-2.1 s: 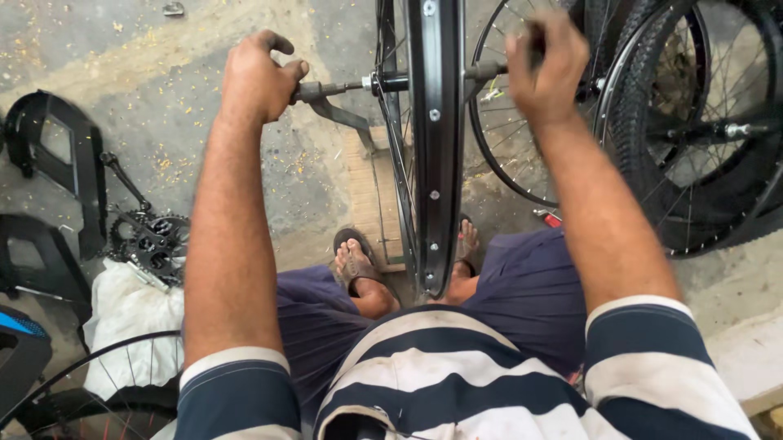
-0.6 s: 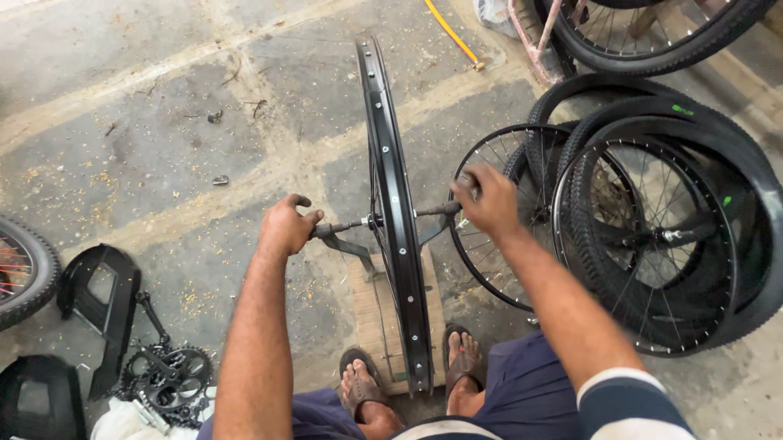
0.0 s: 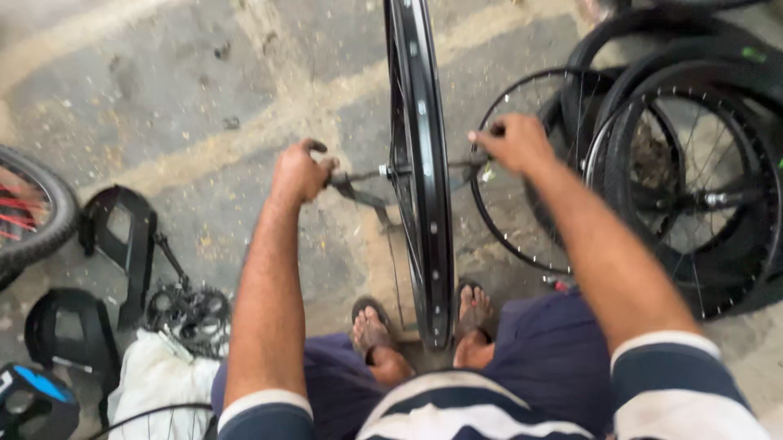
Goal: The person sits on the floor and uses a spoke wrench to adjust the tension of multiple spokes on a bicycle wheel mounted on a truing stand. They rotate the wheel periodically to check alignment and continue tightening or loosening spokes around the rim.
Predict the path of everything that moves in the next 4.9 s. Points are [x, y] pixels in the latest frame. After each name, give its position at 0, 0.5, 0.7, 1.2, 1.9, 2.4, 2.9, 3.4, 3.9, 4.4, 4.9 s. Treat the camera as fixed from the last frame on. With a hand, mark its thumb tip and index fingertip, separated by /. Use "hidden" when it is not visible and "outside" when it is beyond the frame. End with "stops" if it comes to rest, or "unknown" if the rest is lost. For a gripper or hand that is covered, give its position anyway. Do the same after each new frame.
black spoked bicycle wheel without tire: [422, 169] [422, 169] [422, 169] [422, 169] [442, 192] [444, 186] [445, 206] [445, 215] [449, 288] stops
left hand: [336, 160]/[322, 149] [333, 159]/[318, 147] [332, 162]/[319, 151] [319, 155]/[315, 152] [415, 281]/[430, 252] [411, 333]/[407, 314] [431, 348]/[428, 339] [432, 343]/[430, 326] [404, 294]/[401, 285] [418, 299]/[391, 295] [437, 289]/[433, 286]
right hand: [467, 133]/[492, 134] [468, 131]/[492, 129] [471, 138]/[493, 135] [484, 132]/[487, 129] [444, 185]/[446, 171] [445, 187]/[449, 175] [449, 191]/[450, 181] [450, 193]/[452, 179] [457, 237]/[466, 214] [436, 295]/[440, 283] [450, 229]/[448, 242]

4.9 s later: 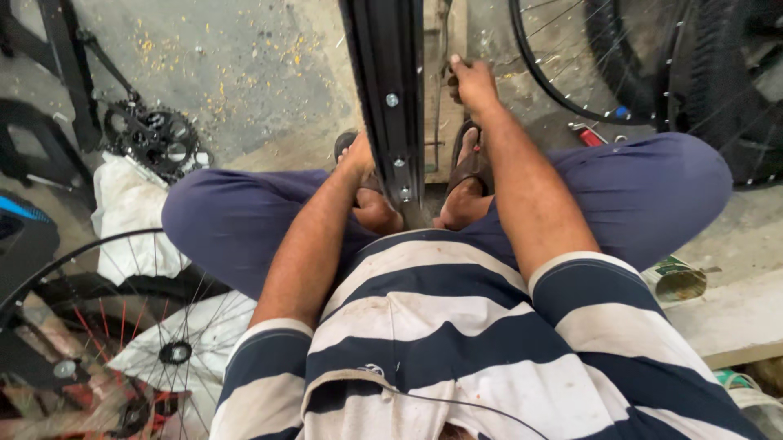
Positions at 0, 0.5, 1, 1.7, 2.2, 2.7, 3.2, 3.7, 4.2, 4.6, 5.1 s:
black spoked bicycle wheel without tire: [389, 86] [444, 78] [441, 83] [396, 86] [396, 86] [399, 108] [391, 117] [392, 120] [409, 103] [415, 103] [464, 78]
left hand: [410, 117]/[408, 113] [410, 110]/[394, 132] [406, 118]/[380, 125] [389, 113]/[378, 105] [389, 108]/[383, 100] [399, 195]/[389, 146] [410, 196]/[408, 154] [410, 198]/[411, 154] [378, 169]/[377, 136] [391, 207]/[378, 184] [391, 196]/[385, 168]
right hand: [435, 25]/[432, 49] [426, 30]/[430, 22] [444, 22]/[442, 0] [436, 11]/[436, 46] [428, 14]/[437, 33] [445, 126]/[457, 124] [403, 179]/[399, 184] [400, 174]/[394, 182] [421, 183]/[421, 173] [438, 128]/[443, 126] [437, 117]/[438, 124]

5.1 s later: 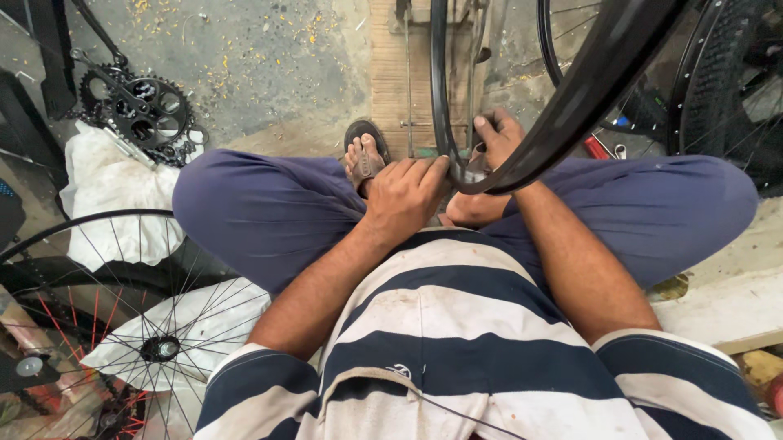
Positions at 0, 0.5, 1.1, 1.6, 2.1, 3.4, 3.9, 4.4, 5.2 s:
black spoked bicycle wheel without tire: [532, 73] [529, 82] [412, 64] outside outside [600, 35] [597, 41] [591, 56] [597, 59]
round silver spoke wrench: hidden hidden hidden hidden [552, 215] [497, 125] [475, 118] [453, 123] [448, 128]
left hand: [445, 186]/[445, 157] [438, 184]/[445, 157] [405, 126]/[407, 112] [421, 93]/[412, 62] [413, 89]/[409, 63] [467, 75]/[471, 64] [474, 76]/[475, 61] [473, 77]/[475, 62] [477, 84]/[476, 72]
right hand: [476, 112]/[473, 120] [471, 105]/[476, 111] [502, 113]/[514, 101] [722, 195]/[724, 199] [644, 199]/[652, 203] [508, 119]/[509, 101] [486, 120]/[489, 97] [478, 120]/[478, 105] [473, 119]/[475, 107]

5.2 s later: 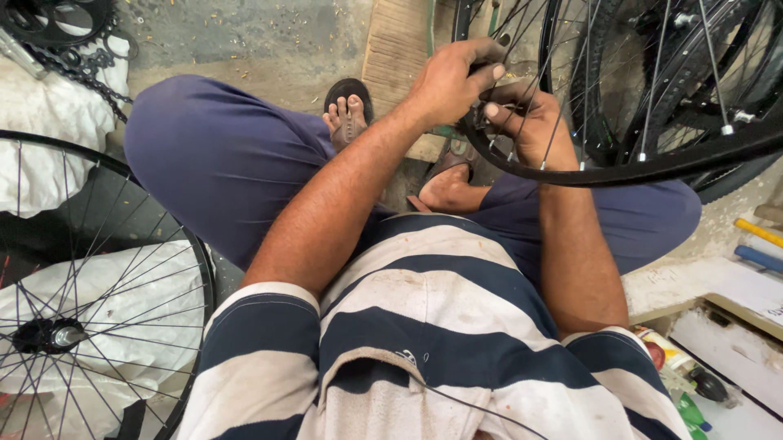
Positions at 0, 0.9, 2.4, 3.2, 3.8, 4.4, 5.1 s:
black spoked bicycle wheel without tire: [606, 79] [656, 24] [613, 75] [611, 62] [634, 37] [636, 33] [596, 72]
round silver spoke wrench: [482, 115] [509, 126] [479, 94] [505, 112] [502, 127] [527, 139] [520, 114]
left hand: [501, 75]/[499, 62] [509, 138]/[509, 119] [481, 103]/[482, 75] [502, 133]/[508, 106] [496, 139]/[508, 112] [512, 149]/[527, 128] [487, 80]/[487, 69]
right hand: [489, 110]/[490, 98] [509, 166]/[512, 153] [525, 167]/[532, 155] [522, 174]/[527, 163] [536, 173]/[542, 162] [545, 181]/[554, 165] [506, 126]/[507, 102]

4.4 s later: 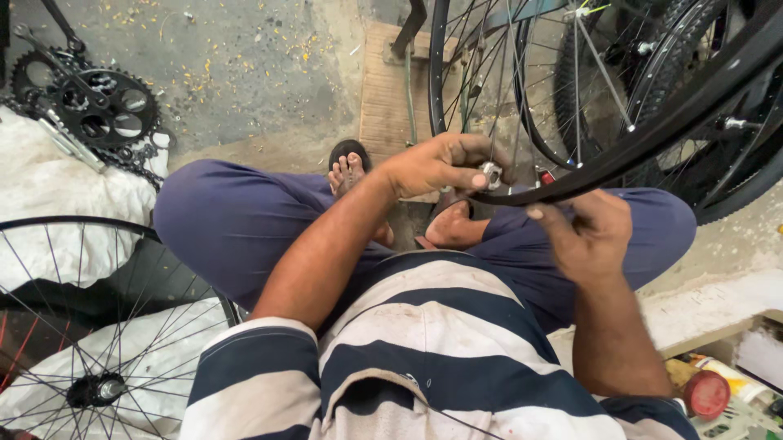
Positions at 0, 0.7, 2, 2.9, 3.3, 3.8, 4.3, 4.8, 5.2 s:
black spoked bicycle wheel without tire: [581, 73] [566, 107] [568, 115] [601, 38] [596, 25] [591, 28] [584, 69] [570, 102] [568, 110]
round silver spoke wrench: [491, 175] [498, 154] [465, 156] [480, 174] [476, 163] [472, 167] stops
left hand: [489, 185]/[504, 164] [468, 127]/[468, 118] [474, 140]/[475, 129] [482, 163]/[472, 138] [473, 167]/[471, 148] [476, 170]/[480, 147] [474, 173]/[476, 162] [476, 178]/[485, 156] [474, 170]/[478, 153]
right hand: [528, 210]/[534, 194] [491, 164]/[490, 143] [473, 162]/[477, 151] [468, 186]/[482, 192] [466, 188]/[481, 193] [469, 190]/[483, 195] stops

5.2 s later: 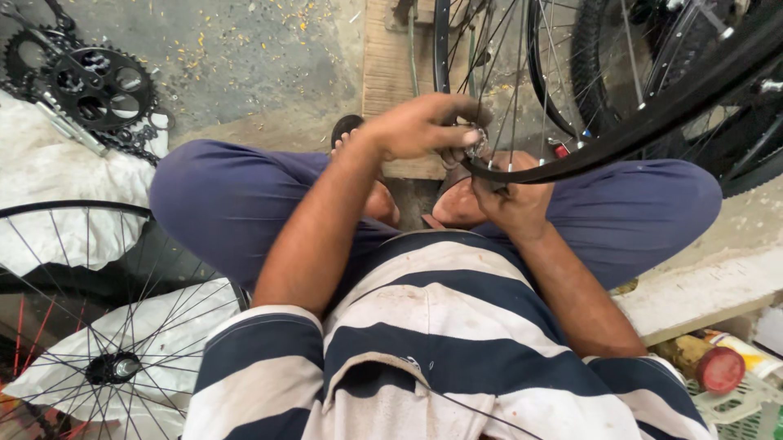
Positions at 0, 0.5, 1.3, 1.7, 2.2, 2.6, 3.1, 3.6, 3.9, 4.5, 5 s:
black spoked bicycle wheel without tire: [581, 73] [598, 38] [588, 65] [586, 67] [600, 44] [596, 57] [607, 32] outside [555, 43] [580, 72] [573, 78]
round silver spoke wrench: [476, 138] [479, 138] [500, 111] [490, 119] [482, 127] [477, 134] [480, 152] [487, 151] [464, 135] [502, 88] [515, 101]
left hand: [479, 142]/[484, 124] [491, 147]/[490, 123] [495, 99]/[474, 68] [497, 101]/[476, 68] [492, 103]/[476, 74] [470, 127]/[461, 105] [473, 155]/[492, 136] [479, 157]/[500, 136] [461, 144]/[464, 118] [512, 182]/[519, 155] [467, 183]/[476, 155]
right hand: [477, 167]/[488, 167] [477, 165]/[490, 170] [495, 122]/[498, 96] [472, 112]/[474, 102] [459, 125]/[458, 111] [474, 143]/[486, 122] [499, 184]/[499, 171] [500, 189]/[501, 171] [475, 145]/[472, 125] [502, 87]/[508, 64] [531, 93]/[520, 82]

